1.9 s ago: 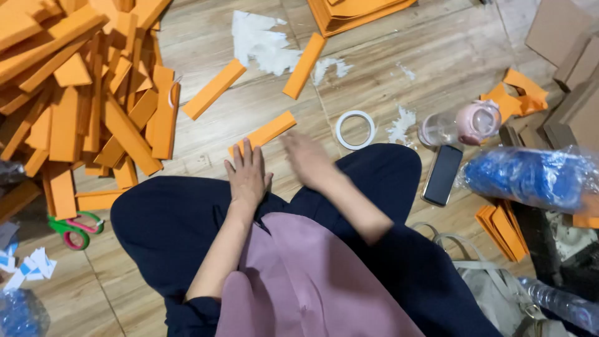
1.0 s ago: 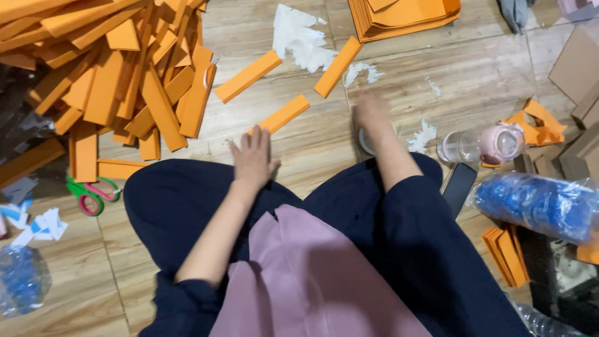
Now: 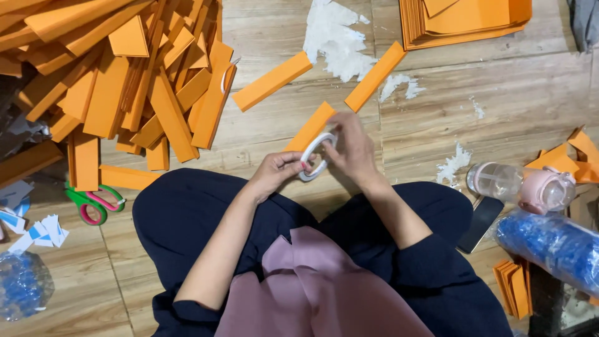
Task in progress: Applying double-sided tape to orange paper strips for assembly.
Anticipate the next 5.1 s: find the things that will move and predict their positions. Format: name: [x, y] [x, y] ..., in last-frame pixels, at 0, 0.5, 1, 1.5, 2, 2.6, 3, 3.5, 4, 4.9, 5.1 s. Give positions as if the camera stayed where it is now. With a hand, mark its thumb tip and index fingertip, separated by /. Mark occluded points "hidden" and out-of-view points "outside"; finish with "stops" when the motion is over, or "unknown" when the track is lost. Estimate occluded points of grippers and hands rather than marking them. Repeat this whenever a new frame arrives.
white double-sided tape roll: [317, 156] [319, 146] [342, 155] [315, 166] [311, 166] [390, 149] [510, 187] [514, 191] [460, 141] [358, 144] [342, 171]
folded orange paper strip: [375, 77] [375, 77] [375, 77] [375, 77] [375, 77] [385, 81] [388, 97] stops
left hand: [307, 164]/[313, 156] [302, 156]/[309, 148] [291, 161]/[298, 132] [271, 155]/[274, 150] [269, 156]/[274, 151] [275, 153]/[273, 153] [274, 152]/[274, 152] [272, 148]/[273, 149] [224, 122]/[217, 111] [179, 229]/[154, 219] [265, 180]/[267, 161]
right hand: [325, 140]/[329, 121] [327, 134]/[328, 115] [327, 137]/[325, 141] [296, 153]/[295, 150] [293, 149]/[292, 150] [362, 101]/[383, 104] [476, 165]/[477, 164] [482, 181]/[489, 174] [421, 96]/[442, 116] [357, 89]/[352, 98] [329, 132]/[344, 113]

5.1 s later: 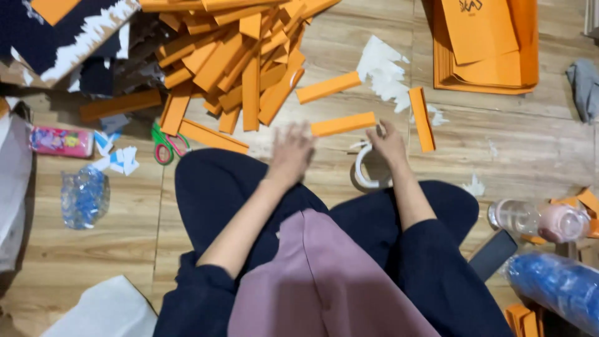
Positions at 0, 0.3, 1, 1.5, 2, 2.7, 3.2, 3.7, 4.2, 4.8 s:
white double-sided tape roll: [373, 167] [364, 163] [336, 142] [339, 153] [338, 154] [336, 154] [335, 154] [358, 149] [398, 141] [392, 148]
folded orange paper strip: [343, 124] [334, 118] [335, 116] [334, 121] [334, 116] [333, 118] stops
left hand: [310, 154]/[316, 137] [309, 158]/[314, 133] [310, 131]/[311, 129] [304, 132]/[306, 131] [300, 126]/[307, 127] [304, 130]/[307, 130] [304, 130]/[307, 130] [302, 132]/[306, 133] stops
right hand: [367, 131]/[381, 121] [352, 132]/[370, 117] [323, 127]/[324, 127] [317, 129]/[318, 129] [316, 127]/[316, 129] [316, 129]/[316, 130] [316, 129]/[317, 131] [325, 128]/[333, 130] [365, 122]/[368, 120] [369, 122]/[369, 122]

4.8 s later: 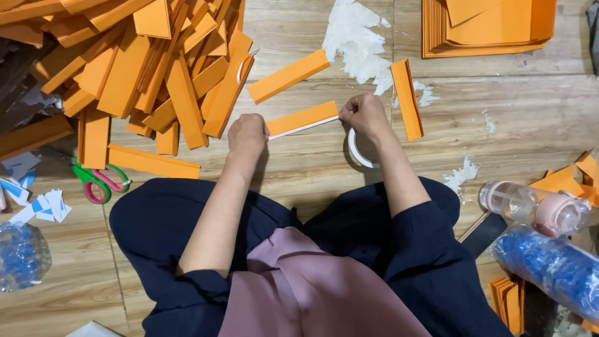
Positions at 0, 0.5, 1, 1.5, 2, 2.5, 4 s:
white double-sided tape roll: [371, 145] [370, 145] [370, 145] [370, 145] [370, 145] [369, 146] [379, 127]
left hand: [263, 140]/[267, 140] [263, 139]/[267, 139] [263, 138]/[267, 139] [264, 138]/[267, 138] [263, 138]/[267, 139] [262, 138]/[267, 138] [320, 138]/[329, 117]

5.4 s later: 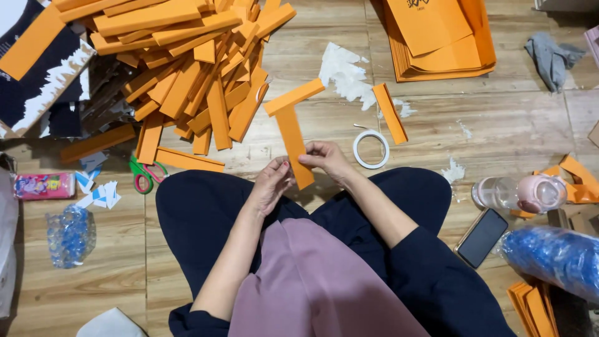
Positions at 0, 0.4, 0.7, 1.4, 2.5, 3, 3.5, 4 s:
folded orange paper strip: [294, 146] [294, 159] [292, 159] [292, 158] [291, 149] [289, 145] [290, 143] [329, 77]
left hand: [286, 165]/[290, 160] [296, 166]/[294, 162] [293, 165]/[291, 163] [284, 157]/[283, 156] [258, 145]/[258, 145] [255, 146]/[254, 148] [257, 147]/[256, 150] [282, 123]/[283, 115]
right hand: [298, 159]/[300, 154] [304, 161]/[303, 159] [302, 159]/[302, 157] [302, 167]/[302, 159] [313, 149]/[308, 148] [322, 142]/[318, 137] [318, 144]/[319, 136] [353, 108]/[351, 108]

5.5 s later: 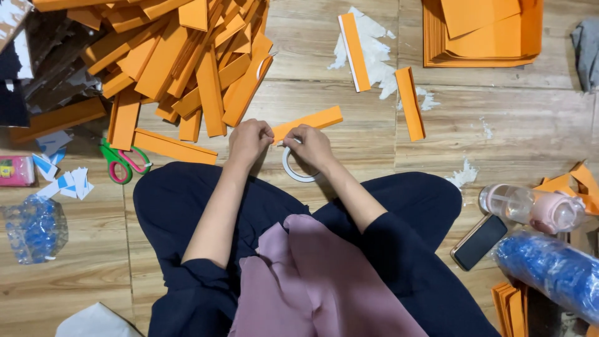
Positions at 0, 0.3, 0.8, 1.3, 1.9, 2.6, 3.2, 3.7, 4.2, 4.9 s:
white double-sided tape roll: [302, 161] [298, 163] [297, 163] [298, 162] [322, 148] [324, 167] [316, 170] stops
folded orange paper strip: [306, 125] [306, 124] [305, 124] [305, 124] [284, 93] [316, 125] stops
left hand: [272, 141]/[271, 138] [271, 140]/[272, 138] [268, 140]/[271, 137] [272, 145]/[272, 140] [264, 135]/[268, 131] [291, 143]/[295, 145] [286, 145]/[291, 148] [285, 148]/[291, 150] [286, 156]/[290, 151] [287, 148]/[293, 144]
right hand: [285, 140]/[286, 141] [280, 141]/[284, 143] [279, 141]/[284, 144] [278, 142]/[284, 145] [306, 135]/[309, 135] [303, 155]/[304, 153] [293, 157]/[295, 155] stops

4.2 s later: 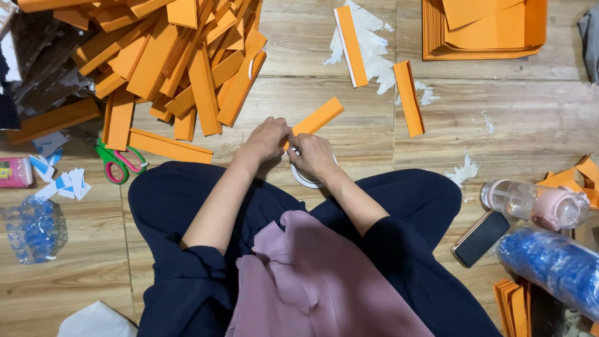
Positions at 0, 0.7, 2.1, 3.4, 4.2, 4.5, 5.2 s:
white double-sided tape roll: [313, 167] [314, 167] [369, 111] [368, 113] [354, 140] [355, 139] [415, 137]
folded orange paper strip: [314, 122] [314, 121] [314, 119] [313, 119] [297, 125] stops
left hand: [283, 152]/[287, 147] [285, 144]/[291, 139] [283, 144]/[291, 136] [280, 150]/[289, 137] [338, 158]/[333, 121] [335, 154]/[325, 117] [335, 157]/[324, 118]
right hand: [289, 152]/[293, 150] [290, 150]/[296, 151] [347, 103]/[350, 101] [345, 99]/[347, 100] [334, 116]/[339, 117] [333, 117]/[337, 119] [402, 87]/[430, 88]

